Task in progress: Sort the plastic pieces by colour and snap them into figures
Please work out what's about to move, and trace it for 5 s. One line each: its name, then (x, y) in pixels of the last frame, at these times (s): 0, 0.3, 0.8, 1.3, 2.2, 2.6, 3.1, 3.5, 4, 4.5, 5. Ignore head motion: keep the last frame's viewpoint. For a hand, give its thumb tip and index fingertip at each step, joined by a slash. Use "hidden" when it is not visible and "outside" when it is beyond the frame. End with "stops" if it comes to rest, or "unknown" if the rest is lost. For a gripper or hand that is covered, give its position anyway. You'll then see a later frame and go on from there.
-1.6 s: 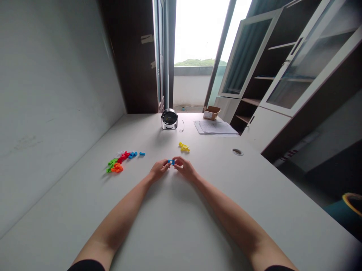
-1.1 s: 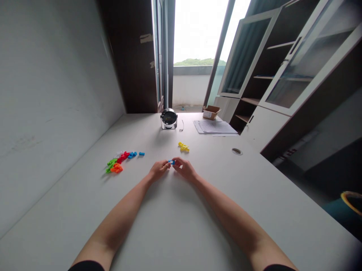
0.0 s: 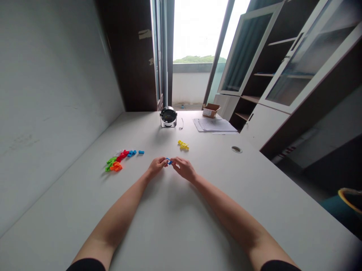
small blue plastic piece: (169, 161) (175, 155) (198, 148) stops
blue plastic bar piece: (141, 152) (141, 152) (141, 152) (145, 153) (151, 155) (159, 160) (166, 161) (170, 159) stops
left hand: (168, 160)/(168, 165) (166, 159)/(169, 163) (169, 163)/(170, 164) (148, 156)/(147, 152) (149, 156)/(152, 149) (157, 161)/(160, 158) (166, 162)/(167, 159) (169, 161)/(168, 161) (167, 159)/(170, 162) (168, 162)/(169, 160) (166, 160)/(166, 165)
right hand: (173, 164)/(170, 162) (179, 158)/(177, 158) (202, 151)/(202, 149) (196, 152)/(197, 149) (190, 150)/(188, 150) (174, 162)/(172, 163) (174, 161)/(171, 160) stops

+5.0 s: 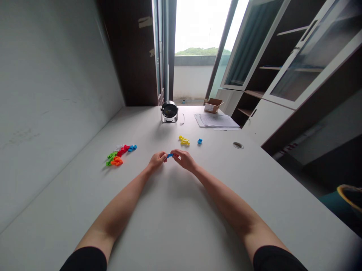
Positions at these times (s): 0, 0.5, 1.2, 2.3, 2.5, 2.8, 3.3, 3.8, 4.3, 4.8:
blue plastic bar piece: (170, 155) (170, 154) (170, 155) (170, 155) (171, 155) (171, 156) (171, 157) (182, 145) (203, 143) (200, 143)
left hand: (167, 155)/(167, 160) (166, 154)/(169, 156) (169, 158)/(170, 158) (167, 155)/(169, 157) (168, 156)/(169, 157) (168, 156)/(169, 157) (169, 158)/(170, 156) (167, 157)/(169, 152) (162, 155)/(165, 153) (163, 155)/(165, 154)
right hand: (173, 156)/(171, 155) (174, 156)/(173, 155) (173, 157)/(174, 157) (174, 157)/(172, 155) (174, 157)/(172, 155) (174, 156)/(173, 156) (175, 157)/(173, 158) (188, 148)/(186, 148) (205, 146)/(205, 146) (202, 146)/(201, 144)

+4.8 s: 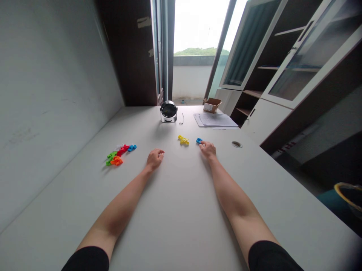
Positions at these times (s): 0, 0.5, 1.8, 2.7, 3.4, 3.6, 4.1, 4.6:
blue plastic connector piece: (130, 149) (130, 149) (157, 151) (170, 154) stops
left hand: (163, 154)/(165, 153) (153, 151)/(154, 150) (158, 156)/(158, 149) (169, 155)/(170, 155) (170, 159)/(171, 156) (170, 158)/(171, 157) stops
right hand: (201, 145)/(200, 143) (200, 146)/(197, 145) (178, 157)/(173, 157) (175, 157)/(171, 152) (173, 158)/(173, 157) (173, 156)/(173, 158) (173, 160)/(170, 154) (172, 158)/(171, 153)

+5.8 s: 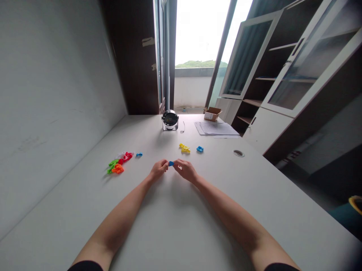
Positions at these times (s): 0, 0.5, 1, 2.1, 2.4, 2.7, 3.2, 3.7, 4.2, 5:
blue plastic connector piece: (171, 163) (170, 164) (171, 165) (172, 164) (171, 164) (171, 164) (170, 165) (172, 164) (179, 155) (201, 148)
left hand: (170, 163)/(168, 169) (169, 164)/(170, 167) (170, 165)/(170, 169) (170, 164)/(171, 163) (169, 163)/(171, 163) (169, 163)/(171, 163) (169, 162)/(170, 167) (170, 163)/(171, 164) (169, 163)/(170, 161) (169, 166)/(172, 165)
right hand: (175, 166)/(173, 166) (174, 167)/(172, 165) (174, 167)/(170, 161) (174, 168)/(173, 162) (175, 167)/(172, 162) (174, 168)/(172, 161) (175, 167)/(172, 164) (175, 167)/(174, 165) (183, 158)/(182, 155) (203, 149)/(204, 148)

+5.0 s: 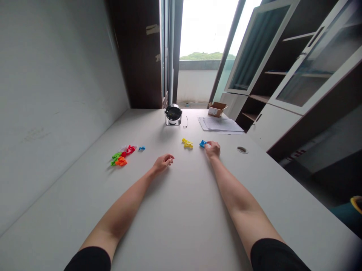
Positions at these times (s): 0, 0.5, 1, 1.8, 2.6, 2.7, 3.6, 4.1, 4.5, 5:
blue plastic connector piece: (141, 148) (141, 148) (141, 148) (164, 157) (172, 156) stops
left hand: (171, 161)/(174, 160) (171, 161)/(174, 160) (156, 151)/(158, 151) (164, 160)/(167, 155) (170, 159)/(171, 154) (169, 159)/(170, 154) (170, 158)/(170, 155) (171, 160)/(172, 156) (171, 159)/(172, 156) (172, 158)/(173, 159)
right hand: (205, 145)/(207, 144) (205, 146)/(206, 144) (209, 146)/(208, 145) (179, 158)/(176, 158) (175, 161)/(171, 156) (176, 160)/(170, 156) (175, 162)/(171, 157) (175, 162)/(173, 157) stops

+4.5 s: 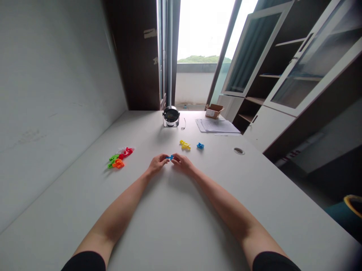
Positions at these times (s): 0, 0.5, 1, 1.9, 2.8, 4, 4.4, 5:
blue plastic connector piece: (171, 157) (171, 157) (171, 156) (171, 160) (171, 157) (171, 158) (203, 145) (201, 146)
right hand: (172, 161)/(172, 159) (173, 161)/(172, 156) (173, 161)/(172, 154) (170, 164)/(171, 161) (173, 160)/(172, 155) (173, 160)/(171, 155) (202, 146)/(204, 145) (203, 149)/(206, 151)

